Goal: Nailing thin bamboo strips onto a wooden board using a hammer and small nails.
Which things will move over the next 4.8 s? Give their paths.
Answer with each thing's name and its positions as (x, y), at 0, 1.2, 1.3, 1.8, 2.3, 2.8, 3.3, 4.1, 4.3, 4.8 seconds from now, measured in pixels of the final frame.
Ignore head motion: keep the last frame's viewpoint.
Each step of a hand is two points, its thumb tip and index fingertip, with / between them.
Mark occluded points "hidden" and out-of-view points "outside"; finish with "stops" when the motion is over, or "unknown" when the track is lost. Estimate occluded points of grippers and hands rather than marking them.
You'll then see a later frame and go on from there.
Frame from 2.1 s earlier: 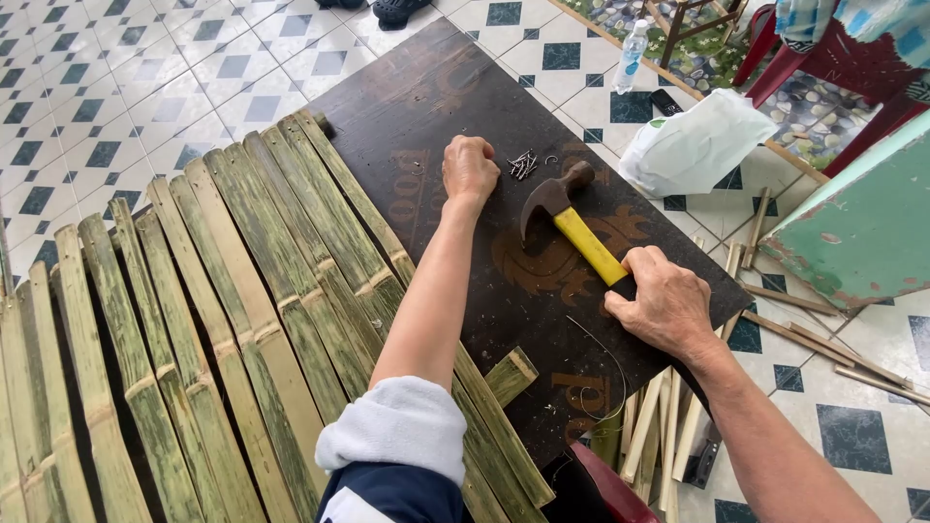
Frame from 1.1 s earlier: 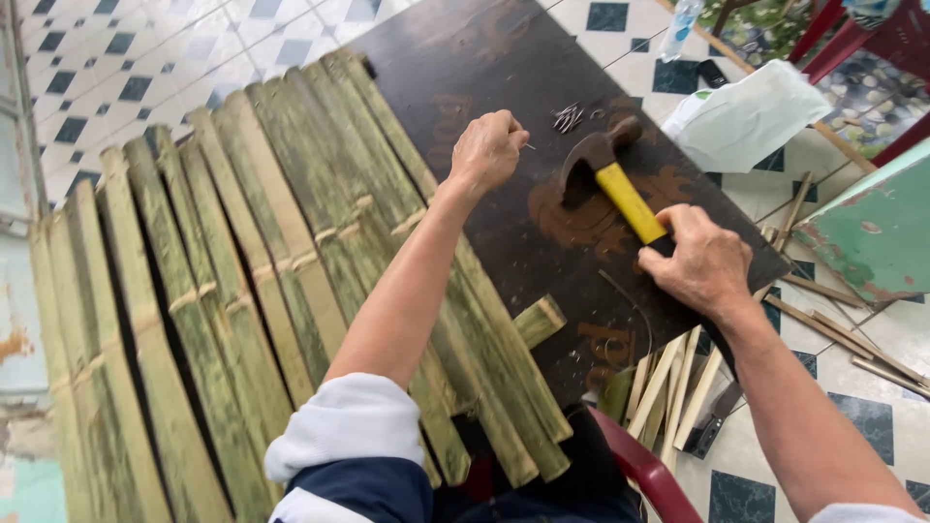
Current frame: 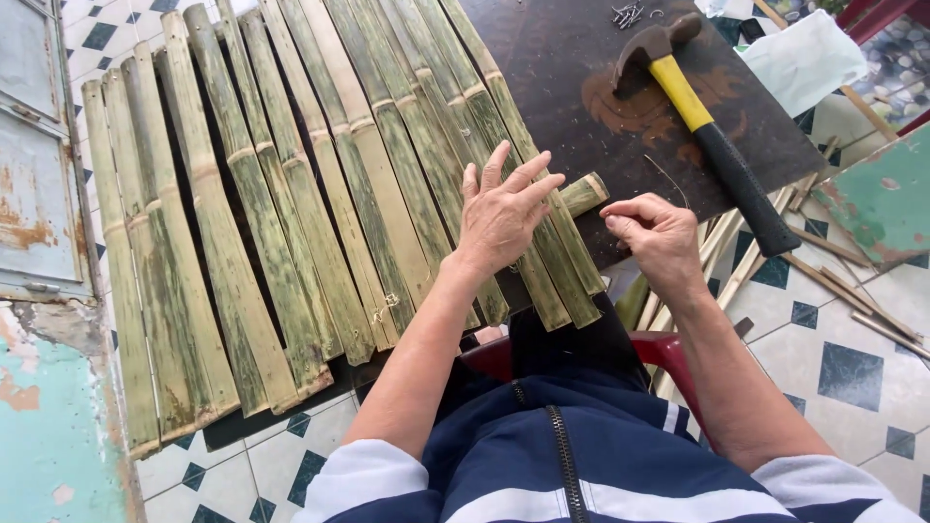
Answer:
narrow green bamboo strip: (424, 81) (424, 81) (426, 85) (462, 74) (502, 51) (501, 56) stops
small metal nail: hidden hidden hidden (555, 224) (589, 197) (582, 195) hidden hidden hidden hidden
left hand: (548, 211)/(559, 180) (527, 222)/(524, 189) (510, 210)/(515, 191) (547, 195)/(522, 147) (573, 171)/(572, 143) (566, 163)/(562, 140) (553, 168)/(563, 142) (556, 172)/(554, 142) (561, 173)/(555, 138) (568, 175)/(550, 147)
right hand: (604, 216)/(603, 210) (583, 246)/(584, 237) (580, 245)/(582, 236) (556, 226)/(555, 221) (592, 198)/(592, 198) (583, 196)/(584, 189) (584, 195)/(582, 192) (573, 212)/(575, 200) (570, 217)/(573, 208) (575, 219)/(573, 210)

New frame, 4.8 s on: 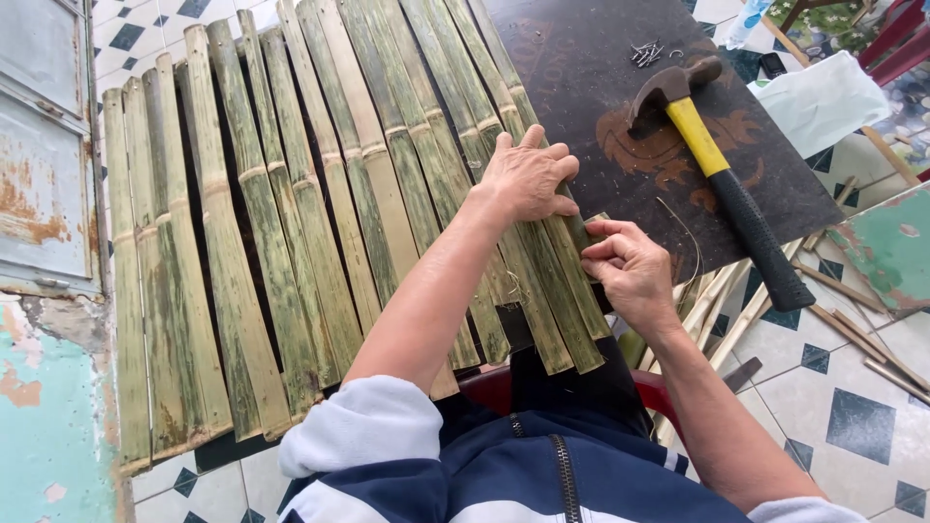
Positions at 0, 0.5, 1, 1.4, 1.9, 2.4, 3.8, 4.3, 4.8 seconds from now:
left hand: (578, 213)/(561, 182) (590, 220)/(566, 192) (593, 215)/(564, 190) (596, 211)/(565, 187) (604, 204)/(568, 182) (600, 203)/(571, 173) (594, 211)/(580, 191) (593, 208)/(579, 202) (588, 220)/(586, 213)
right hand: (583, 260)/(581, 251) (587, 257)/(586, 250) (587, 255)/(588, 247) (585, 250)/(590, 240) (596, 242)/(602, 231) (592, 247)/(598, 234) (605, 222)/(606, 219) (589, 219)/(592, 220) (586, 222)/(592, 224)

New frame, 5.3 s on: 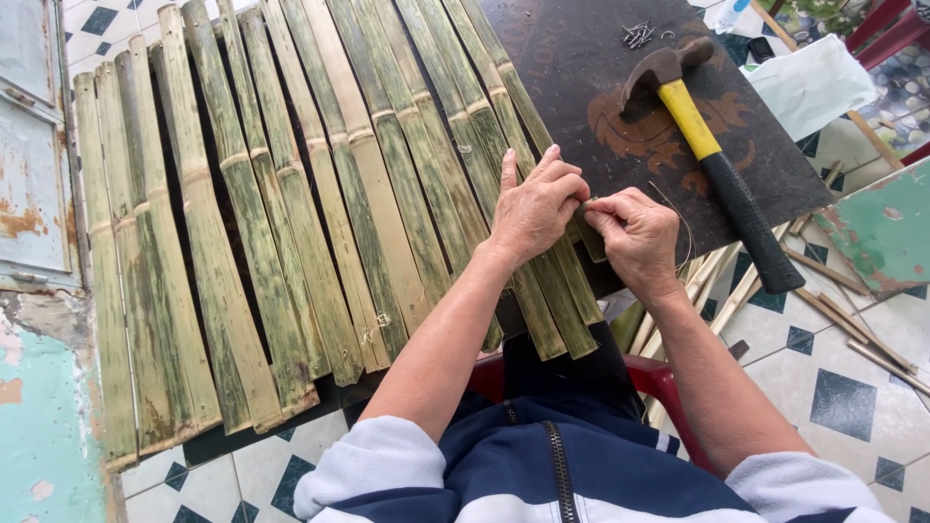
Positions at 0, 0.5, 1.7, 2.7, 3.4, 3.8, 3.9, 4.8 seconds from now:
left hand: (581, 205)/(582, 202) (564, 222)/(583, 207) (589, 215)/(580, 210) (590, 211)/(579, 209) (590, 211)/(577, 207) (592, 213)/(582, 208) stops

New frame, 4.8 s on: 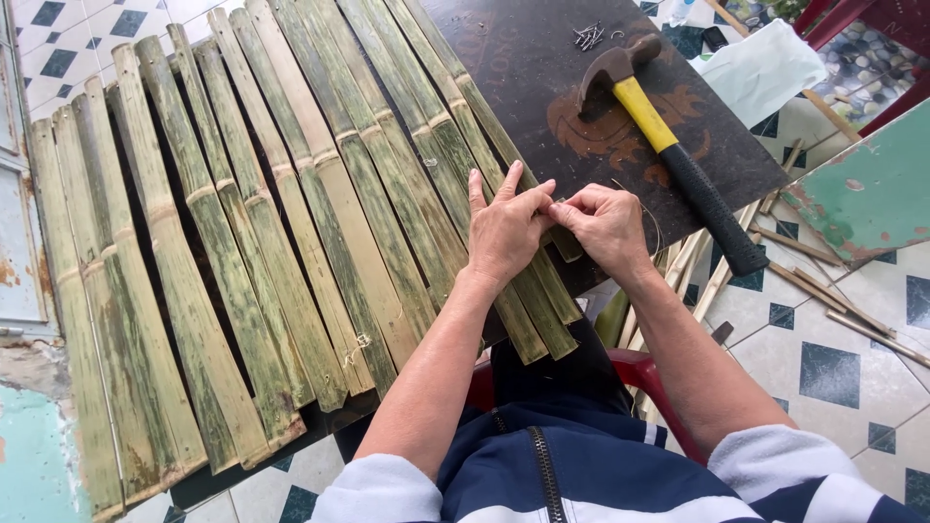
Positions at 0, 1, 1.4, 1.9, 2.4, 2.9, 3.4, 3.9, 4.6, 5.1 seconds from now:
small metal nail: hidden hidden hidden hidden hidden (596, 16) outside (587, 55) (545, 189) hidden
left hand: (558, 220)/(551, 209) (556, 212)/(552, 204) (559, 210)/(549, 198) (549, 201)/(544, 201) (550, 201)/(545, 200) (551, 201)/(546, 199) (551, 201)/(545, 197) (548, 208)/(547, 180) (540, 230)/(545, 202) (553, 226)/(552, 207)
right hand: (551, 207)/(555, 213) (547, 178)/(557, 186) (574, 43)/(577, 47) (598, 37)/(597, 27) (594, 43)/(597, 33) (604, 10)/(595, 11) outside (596, 61)/(582, 52) (565, 200)/(552, 189) (561, 206)/(556, 199)

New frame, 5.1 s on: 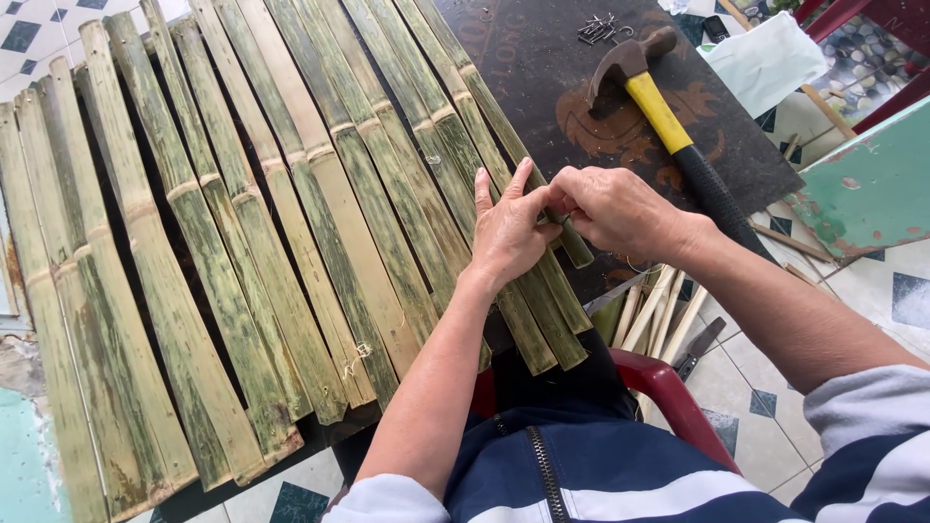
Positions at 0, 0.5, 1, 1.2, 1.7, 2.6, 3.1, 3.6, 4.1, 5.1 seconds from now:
right hand: (570, 214)/(566, 208) (618, 24)/(600, 11) outside (601, 27)/(607, 16) (591, 31)/(603, 8) (603, 39)/(608, 35) (597, 43)/(603, 33) (597, 37)/(606, 30) (610, 30)/(612, 29) (591, 61)/(582, 40)

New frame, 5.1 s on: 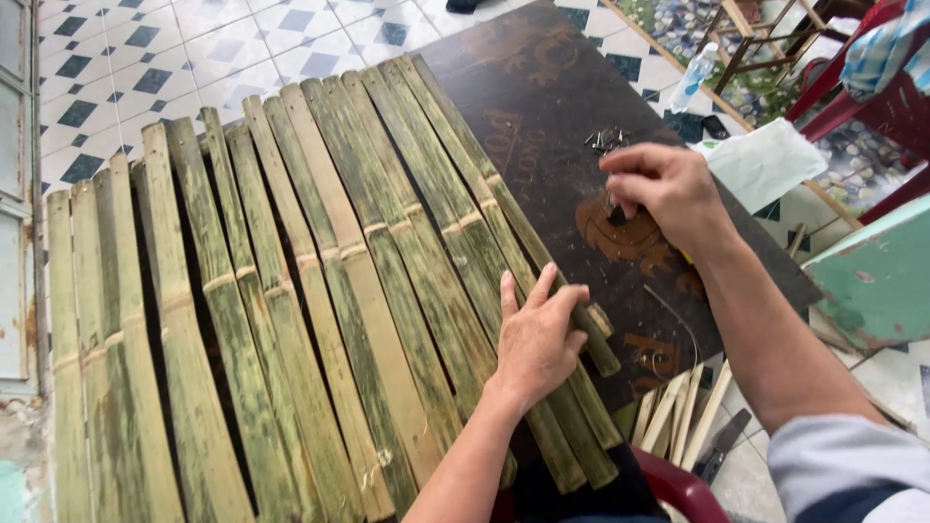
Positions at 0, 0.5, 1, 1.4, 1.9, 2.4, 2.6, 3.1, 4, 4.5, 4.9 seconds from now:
yellow and black claw hammer: (695, 253) (695, 253) (695, 253) (695, 253) (695, 253) (695, 253) (695, 253) (695, 253) (695, 253) (714, 286) (698, 290)
small metal nail: (604, 173) (589, 322) (591, 327) (595, 327) hidden hidden hidden hidden hidden hidden hidden
left hand: (583, 338)/(584, 302) (583, 339)/(580, 319) (586, 337)/(584, 322) (599, 323)/(597, 317) (596, 328)/(595, 320) (594, 329)/(597, 334) (600, 329)/(599, 336) (591, 326)/(592, 333) (588, 324)/(589, 331) (591, 331)/(591, 326) (591, 335)/(590, 326)
right hand: (617, 183)/(607, 163) (595, 323)/(599, 322) (589, 322)/(593, 325) (594, 326)/(596, 326) (635, 300)/(631, 297) (646, 159)/(639, 157) (637, 138)/(619, 117) (617, 153)/(611, 127) (580, 138)/(564, 138) (639, 189)/(642, 184) (589, 169)/(585, 160)

